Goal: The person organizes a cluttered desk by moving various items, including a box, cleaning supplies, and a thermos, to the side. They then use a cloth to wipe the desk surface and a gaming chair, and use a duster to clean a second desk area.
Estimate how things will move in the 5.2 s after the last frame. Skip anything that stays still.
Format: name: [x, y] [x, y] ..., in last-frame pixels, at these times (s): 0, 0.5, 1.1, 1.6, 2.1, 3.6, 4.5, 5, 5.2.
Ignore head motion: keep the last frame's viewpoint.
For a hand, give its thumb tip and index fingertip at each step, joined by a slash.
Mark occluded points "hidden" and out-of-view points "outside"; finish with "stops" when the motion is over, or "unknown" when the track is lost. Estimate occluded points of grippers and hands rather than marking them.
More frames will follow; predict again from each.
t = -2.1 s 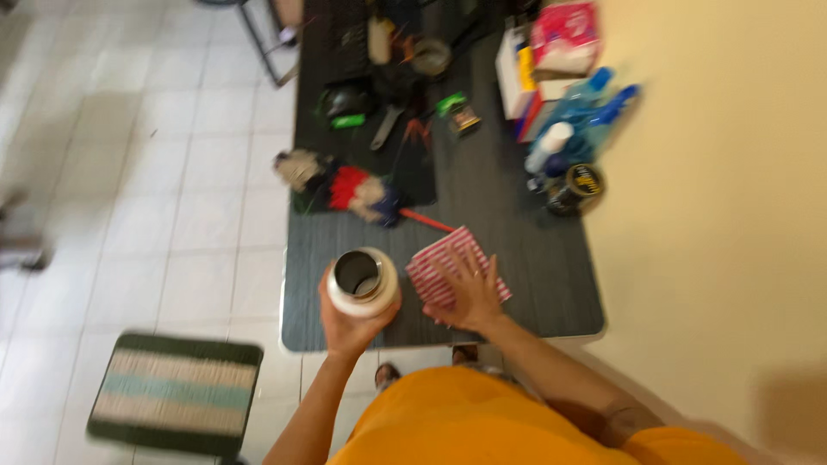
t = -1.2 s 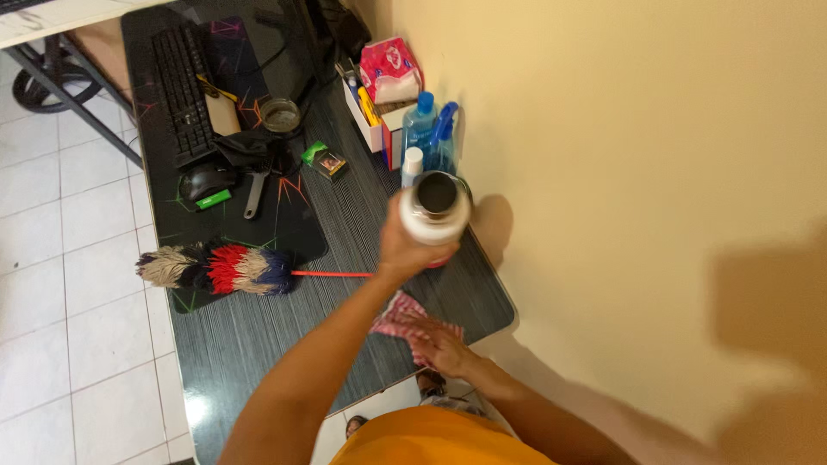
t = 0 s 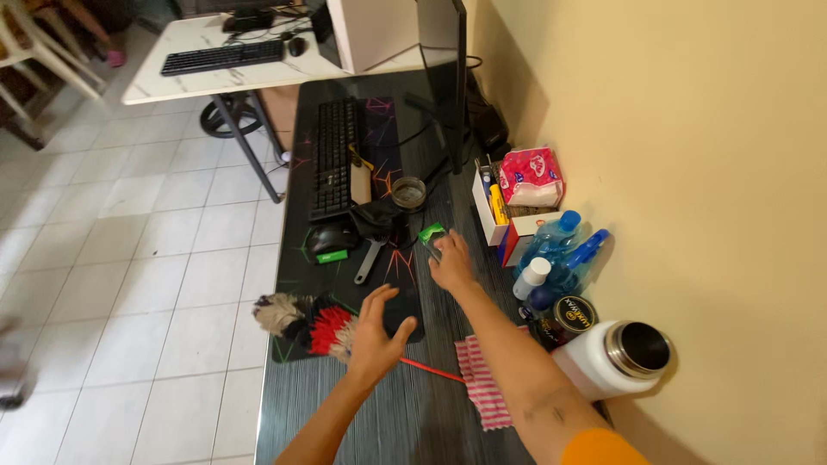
small green and black packet: [434, 239] [428, 220] [515, 222] [513, 231] [522, 226] stops
gray hairbrush with black bristles: [375, 248] [375, 248] [375, 248] [375, 248] [375, 248] [375, 248] [375, 269] [386, 302] [396, 311]
left hand: [413, 320]/[394, 289] [403, 314]/[399, 294] [417, 305]/[416, 287] [420, 305]/[418, 288] [382, 307]/[380, 291] [383, 310]/[385, 299] [319, 367]/[321, 353] [351, 311]/[338, 301] [387, 302]/[382, 290]
right hand: [431, 259]/[438, 245] [436, 247]/[427, 192] [538, 224]/[497, 221] [520, 235]/[505, 227] [419, 264]/[408, 248] [543, 216]/[529, 207] [350, 301]/[360, 285] [402, 339]/[401, 312] [404, 384]/[397, 360]

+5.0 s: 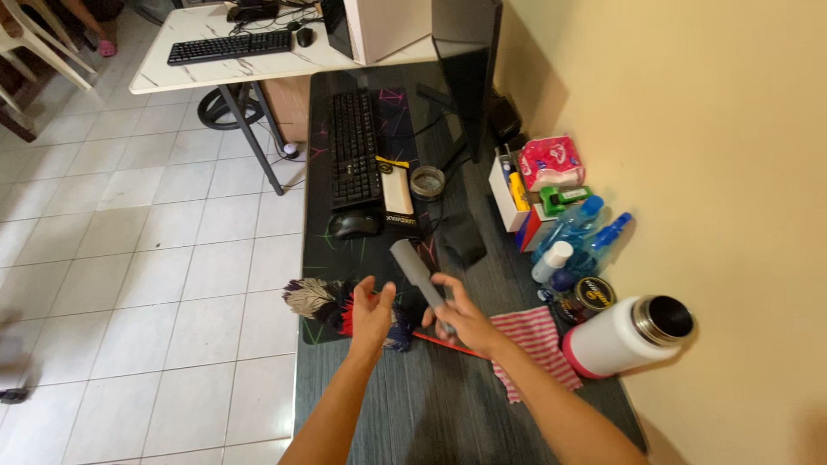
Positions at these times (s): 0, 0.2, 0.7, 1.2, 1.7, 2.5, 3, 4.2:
gray hairbrush with black bristles: [421, 278] [436, 286] [518, 229] [545, 99] [521, 111] [507, 182] [516, 202] [516, 202]
black fabric pouch: [460, 242] [460, 242] [460, 242] [460, 242] [460, 242] [460, 242] [460, 242] [456, 312]
left hand: [390, 285]/[373, 277] [427, 275]/[418, 266] [502, 276]/[485, 231] [441, 281]/[435, 266] [444, 276]/[440, 265] [443, 294]/[442, 283] [437, 300]/[435, 287] [425, 270]/[454, 290]
right hand: [441, 311]/[437, 287] [450, 352]/[438, 331] [496, 234]/[512, 208] [554, 85]/[560, 59] [524, 111]/[528, 87] [512, 208]/[511, 194] [472, 238]/[470, 210] [473, 319]/[455, 311]

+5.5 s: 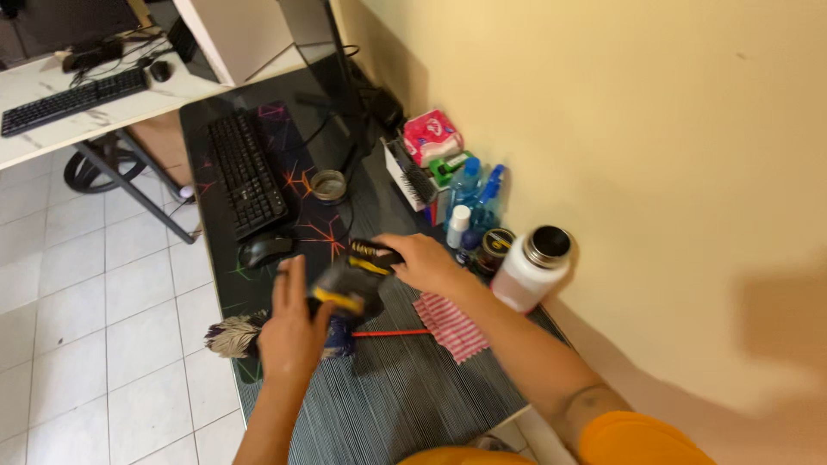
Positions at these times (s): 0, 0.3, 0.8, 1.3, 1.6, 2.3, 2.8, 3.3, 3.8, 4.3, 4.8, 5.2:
black fabric pouch: [351, 310] [410, 331] [412, 355] [412, 358] [422, 354] [419, 348] [406, 307] [378, 211] [442, 128] [423, 147] [417, 145] [376, 143]
black and yellow Luxewax package: [354, 276] [431, 271] [513, 111] [512, 184] [506, 192] [510, 184] [502, 168] stops
left hand: [330, 305]/[293, 264] [402, 284]/[394, 269] [405, 305]/[398, 286] [405, 306]/[399, 289] [417, 303]/[410, 285] [407, 293]/[402, 281] [381, 283]/[362, 248] [326, 278]/[309, 261] [329, 311]/[322, 296] [345, 314]/[340, 299] [336, 312]/[331, 297] [376, 162]/[319, 120]
right hand: [389, 261]/[375, 240] [459, 258]/[433, 234] [528, 71]/[521, 63] [511, 130]/[513, 117] [504, 145]/[507, 138] [501, 132]/[503, 109] [413, 292]/[406, 281] [407, 212]/[397, 196] [466, 107]/[463, 81] [421, 169]/[420, 138] [424, 129]/[414, 117] [373, 133]/[355, 108]

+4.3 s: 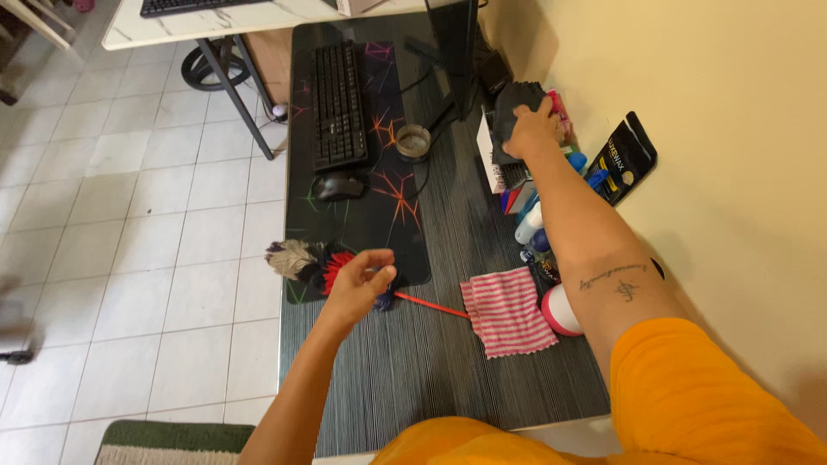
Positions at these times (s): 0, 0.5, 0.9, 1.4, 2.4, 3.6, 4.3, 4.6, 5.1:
red and white striped cloth: [508, 313] [508, 313] [508, 313] [508, 313] [508, 313] [508, 313] [508, 313] [511, 305] [445, 228]
multicolored duster with red handle: [339, 273] [339, 273] [339, 273] [339, 273] [339, 273] [339, 273] [339, 273] [342, 276] [221, 348]
black fabric pouch: [517, 120] [510, 115] [473, 103] [490, 69] [488, 82] [498, 113] hidden hidden hidden
pink tissue pack: [557, 114] [557, 114] [557, 114] [557, 114] [553, 46] [529, 87] [545, 109] stops
left hand: [393, 268]/[391, 252] [385, 263]/[384, 247] [472, 122]/[428, 60] [468, 68]/[461, 73] [475, 94]/[457, 93] [504, 137]/[507, 124] [446, 265]/[448, 242] [400, 313]/[410, 294] [298, 359]/[326, 341]
right hand: [509, 143]/[519, 109] [525, 100]/[519, 83] [478, 89]/[466, 57] [518, 53]/[504, 50] [555, 32]/[551, 27] [546, 77]/[535, 69] [457, 181]/[460, 153] [479, 307]/[504, 274] [432, 241]/[432, 223]

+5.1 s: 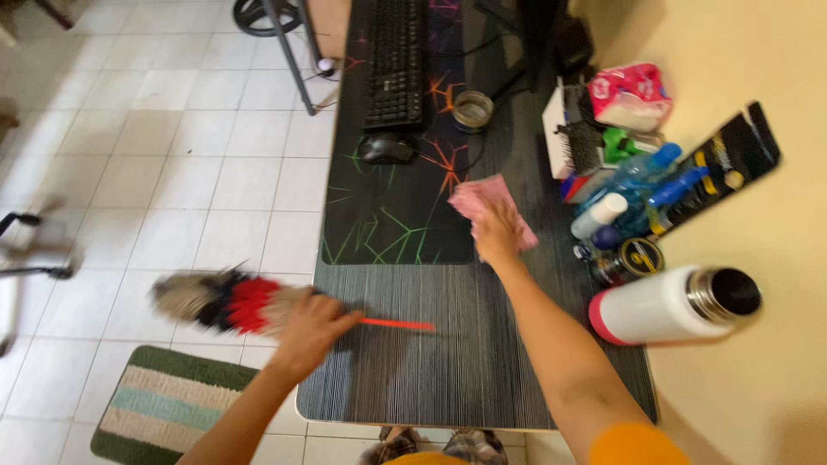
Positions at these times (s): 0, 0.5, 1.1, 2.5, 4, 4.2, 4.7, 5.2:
red and white striped cloth: [491, 212] [342, 307] [316, 425] [589, 389] [309, 353] [354, 173] [344, 366] [350, 197]
multicolored duster with red handle: [252, 305] [157, 382] [223, 378] [320, 405] [220, 352] [243, 338] [286, 307] [284, 293]
left hand: [329, 328]/[359, 314] [217, 318]/[221, 296] [256, 295]/[262, 279] [396, 330]/[396, 312] [223, 253]/[235, 236] [246, 239]/[257, 224] [290, 209]/[298, 197] [289, 197]/[297, 189]
right hand: [478, 224]/[480, 204] [338, 315]/[323, 310] [287, 415]/[279, 417] [598, 397]/[594, 388] [286, 320]/[284, 326] [348, 175]/[346, 181] [342, 331]/[337, 330] [343, 209]/[331, 197]

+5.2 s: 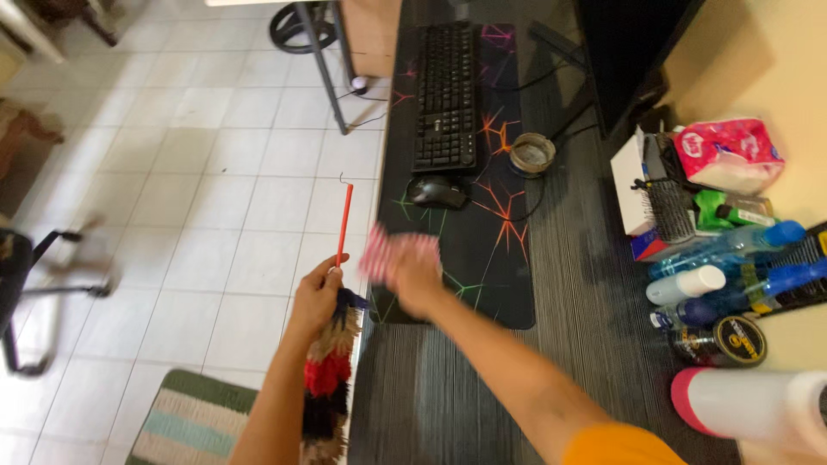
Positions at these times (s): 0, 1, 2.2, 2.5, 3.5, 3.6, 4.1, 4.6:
red and white striped cloth: [395, 257] [454, 414] [468, 367] [562, 180] [377, 158] [377, 188] outside [523, 343]
multicolored duster with red handle: [327, 372] [395, 351] [392, 352] [390, 353] [316, 380] [314, 380] [322, 421] outside
black computer mouse: [437, 194] [426, 204] [443, 224] stops
left hand: [337, 273]/[344, 260] [381, 273]/[382, 265] [380, 275]/[379, 267] [379, 276]/[376, 268] [308, 294]/[312, 287] [309, 293]/[313, 286] [322, 329]/[326, 321] [372, 416]/[372, 398]
right hand: [393, 283]/[380, 268] [435, 220]/[437, 183] [514, 365]/[507, 339] [576, 212]/[573, 177] [385, 173]/[377, 152] [380, 204]/[367, 182] outside/[399, 456] [535, 388]/[521, 362]

